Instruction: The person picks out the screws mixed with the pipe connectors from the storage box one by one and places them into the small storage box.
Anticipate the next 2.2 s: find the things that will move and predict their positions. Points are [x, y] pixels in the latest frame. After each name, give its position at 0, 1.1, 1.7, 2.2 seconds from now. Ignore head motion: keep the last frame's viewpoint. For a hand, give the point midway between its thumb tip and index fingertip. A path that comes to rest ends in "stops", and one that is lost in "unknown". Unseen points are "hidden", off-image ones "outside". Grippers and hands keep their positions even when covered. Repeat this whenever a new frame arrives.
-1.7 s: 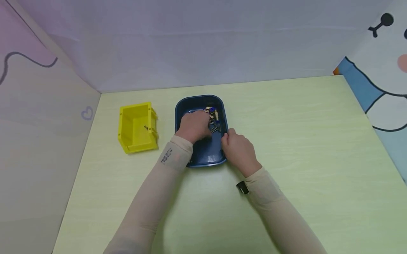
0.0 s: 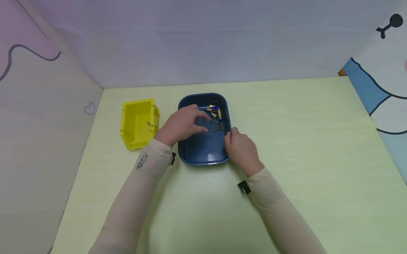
left hand: [206, 125] [223, 116] [216, 118] [214, 121]

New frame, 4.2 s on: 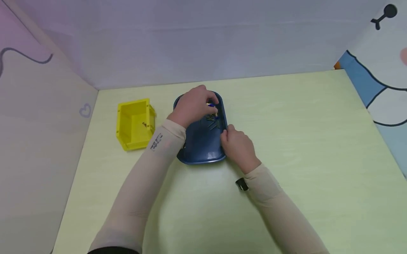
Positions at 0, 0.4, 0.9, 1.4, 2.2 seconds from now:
dark metal screw: hidden hidden hidden [209, 111] [144, 122]
left hand: [215, 109] [207, 115] [205, 117] [205, 112] [140, 123]

